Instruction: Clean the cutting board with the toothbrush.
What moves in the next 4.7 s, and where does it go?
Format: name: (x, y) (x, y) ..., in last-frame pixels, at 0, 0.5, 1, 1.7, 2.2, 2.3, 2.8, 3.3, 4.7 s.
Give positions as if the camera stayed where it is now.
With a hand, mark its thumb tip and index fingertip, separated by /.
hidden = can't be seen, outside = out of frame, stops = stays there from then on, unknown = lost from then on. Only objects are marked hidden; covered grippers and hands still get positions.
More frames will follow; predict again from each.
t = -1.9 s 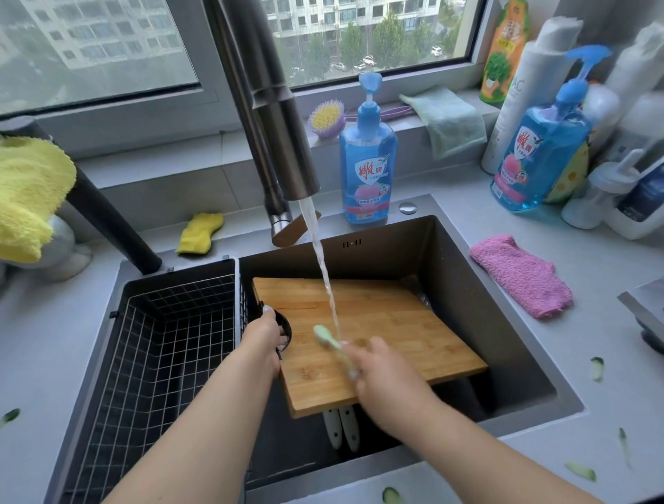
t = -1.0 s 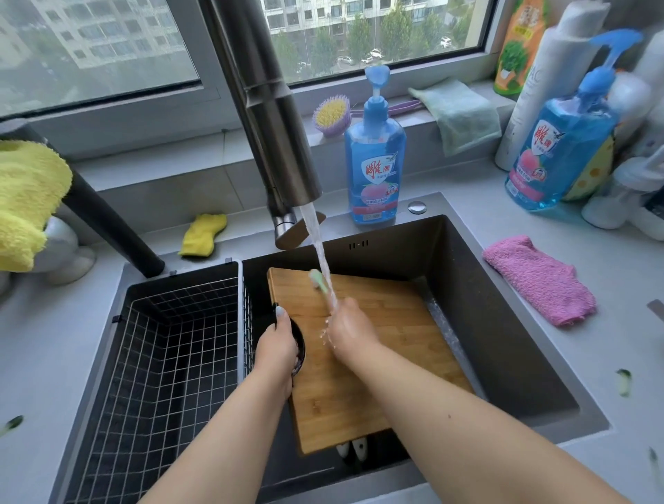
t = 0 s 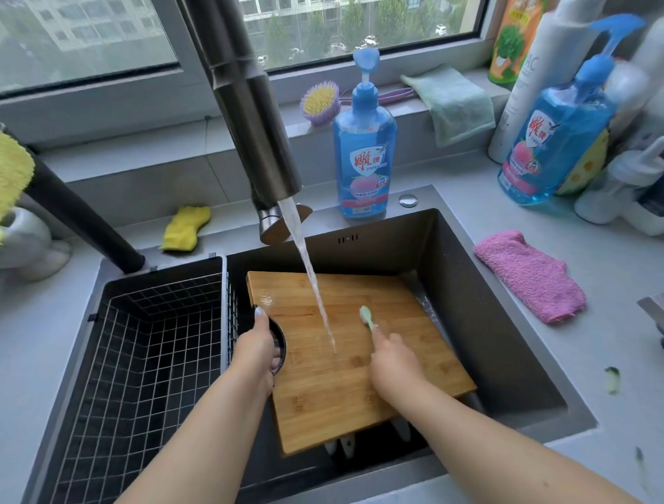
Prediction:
bamboo cutting board: (348, 351) (352, 345) (353, 341) (305, 351) (287, 371) (286, 366) (294, 347) (294, 308) (299, 357)
light green toothbrush: (372, 328) (330, 359) (337, 368) (419, 319) (421, 315) (419, 316) (436, 307) (443, 299) (423, 308)
left hand: (258, 305)/(281, 333) (265, 298)/(285, 326) (276, 289)/(285, 315) (198, 301)/(216, 326) (155, 310)/(177, 350) (150, 312)/(179, 347) (130, 294)/(172, 302) (55, 264)/(135, 279) (161, 353)/(191, 382)
right hand: (382, 349)/(379, 318) (338, 384)/(332, 341) (349, 397)/(339, 350) (423, 338)/(429, 325) (401, 318)/(398, 324) (400, 320)/(399, 326) (414, 303)/(411, 307) (432, 278)/(422, 280) (407, 310)/(400, 312)

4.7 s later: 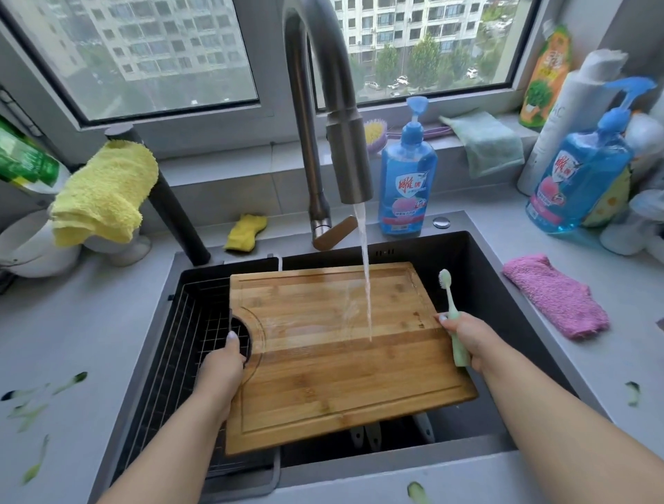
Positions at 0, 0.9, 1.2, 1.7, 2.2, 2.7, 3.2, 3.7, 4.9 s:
bamboo cutting board: (340, 348) (339, 346) (340, 347) (347, 348) (354, 348) stops
light green toothbrush: (453, 317) (362, 323) (372, 313) (331, 324) (296, 320) (304, 300) (359, 342) (374, 338) (301, 378)
left hand: (229, 329)/(248, 359) (236, 323)/(254, 352) (236, 323)/(254, 352) (243, 321)/(258, 352) (250, 321)/(262, 353) stops
right hand: (438, 317)/(431, 319) (368, 338)/(366, 333) (380, 325)/(379, 322) (340, 328)/(338, 337) (306, 328)/(304, 323) (312, 308)/(311, 305) (373, 353)/(367, 342) (385, 344)/(377, 337) (321, 383)/(304, 369)

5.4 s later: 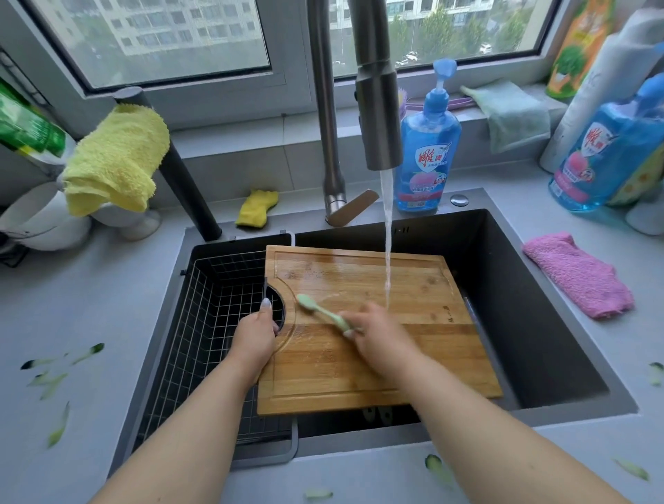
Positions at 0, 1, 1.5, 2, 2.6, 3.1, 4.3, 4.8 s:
bamboo cutting board: (368, 324) (367, 326) (366, 327) (364, 329) (366, 328) (366, 327) (387, 323) (433, 310)
light green toothbrush: (331, 316) (381, 269) (334, 290) (420, 303) (383, 309) (383, 285) (493, 283) (541, 243)
left hand: (265, 296)/(277, 328) (264, 298)/(277, 331) (265, 296)/(277, 330) (264, 296)/(277, 329) (266, 297)/(278, 330) (266, 297)/(276, 330) (271, 290)/(274, 317) (316, 300)/(306, 325)
right hand: (341, 328)/(334, 317) (391, 276)/(389, 283) (344, 295)/(343, 301) (428, 316)/(427, 321) (392, 322)/(389, 324) (394, 295)/(392, 298) (490, 290)/(507, 309) (552, 251)/(565, 267)

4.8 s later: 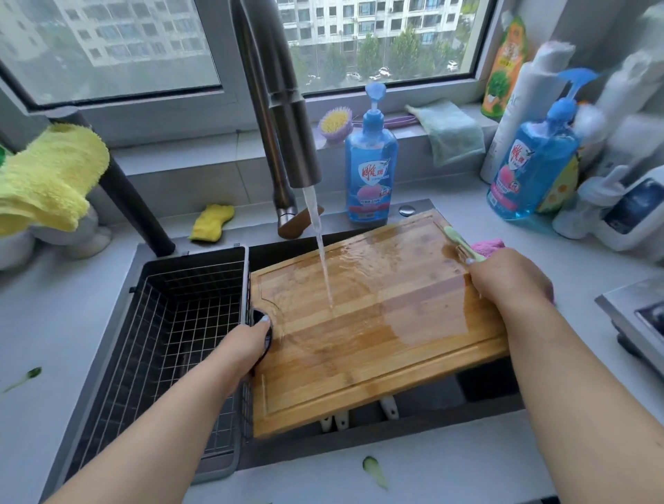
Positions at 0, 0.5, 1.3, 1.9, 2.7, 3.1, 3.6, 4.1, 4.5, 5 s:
bamboo cutting board: (376, 317) (380, 315) (364, 297) (321, 301) (297, 264) (308, 295) (297, 320) (306, 309) (335, 308) (336, 309)
light green toothbrush: (469, 250) (473, 257) (485, 259) (441, 286) (418, 300) (425, 309) (423, 290) (429, 283) (444, 247) (446, 259)
left hand: (264, 312)/(258, 337) (280, 314)/(279, 332) (262, 286)/(263, 308) (203, 253)/(219, 278) (162, 256)/(169, 259) (184, 278)/(177, 262) (180, 301)/(203, 302) (186, 290)/(206, 280) (211, 300)/(231, 306) (212, 298)/(231, 304)
right hand: (477, 257)/(491, 272) (480, 266)/(493, 277) (477, 266)/(481, 280) (435, 291)/(435, 311) (409, 286)/(405, 293) (427, 288)/(409, 298) (419, 303)/(405, 296) (415, 279)/(410, 281) (430, 248)/(430, 258) (434, 260)/(430, 262)

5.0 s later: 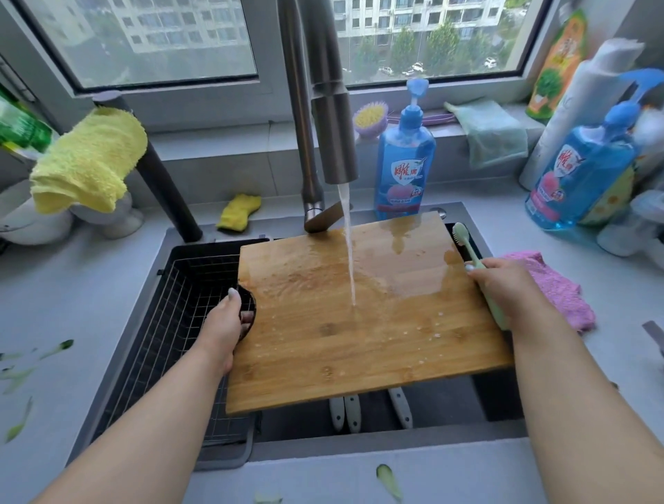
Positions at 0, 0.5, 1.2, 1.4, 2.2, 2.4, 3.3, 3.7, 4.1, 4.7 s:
bamboo cutting board: (358, 310) (339, 315) (322, 339) (314, 344) (309, 344) (309, 345) (363, 317) (339, 311) (319, 315) (298, 313)
light green toothbrush: (478, 268) (453, 314) (430, 332) (418, 336) (320, 279) (408, 300) (480, 268) (458, 290) (432, 307) (418, 305)
left hand: (235, 288)/(253, 295) (238, 253)/(249, 265) (225, 291)/(238, 301) (215, 292)/(230, 304) (215, 294)/(231, 307) (217, 295)/(232, 307) (249, 287)/(260, 298) (223, 268)/(236, 270) (212, 258)/(225, 262) (184, 259)/(198, 263)
right hand: (465, 268)/(460, 269) (441, 304)/(438, 311) (429, 329)/(438, 330) (409, 331)/(422, 330) (320, 288)/(321, 276) (407, 307)/(415, 306) (478, 259)/(491, 264) (456, 285)/(450, 296) (433, 298)/(428, 306) (418, 295)/(413, 300)

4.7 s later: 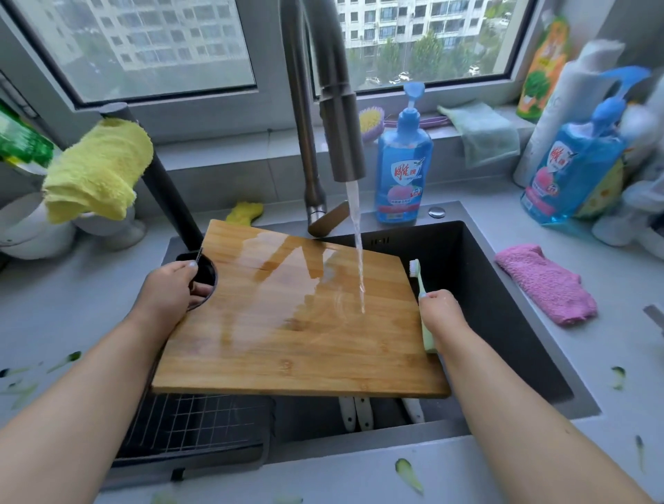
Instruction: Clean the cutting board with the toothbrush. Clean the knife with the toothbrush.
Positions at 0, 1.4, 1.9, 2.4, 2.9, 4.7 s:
bamboo cutting board: (306, 314) (172, 324) (175, 330) (187, 342) (180, 345) (159, 351)
light green toothbrush: (423, 301) (275, 301) (250, 317) (236, 322) (237, 304) (410, 369)
white-handled cleaver knife: (413, 409) (413, 409) (413, 409) (413, 409) (413, 409) (392, 352)
blue peeler: hidden (389, 345) (389, 345) (389, 345) (389, 345) (410, 333)
left hand: (193, 264)/(206, 268) outside outside (23, 298)/(34, 287) (31, 282)/(35, 274) (392, 377)/(407, 378)
right hand: (423, 292)/(418, 298) (272, 290)/(276, 300) (249, 316)/(264, 319) (234, 317)/(244, 322) (239, 295)/(235, 301) (411, 363)/(404, 368)

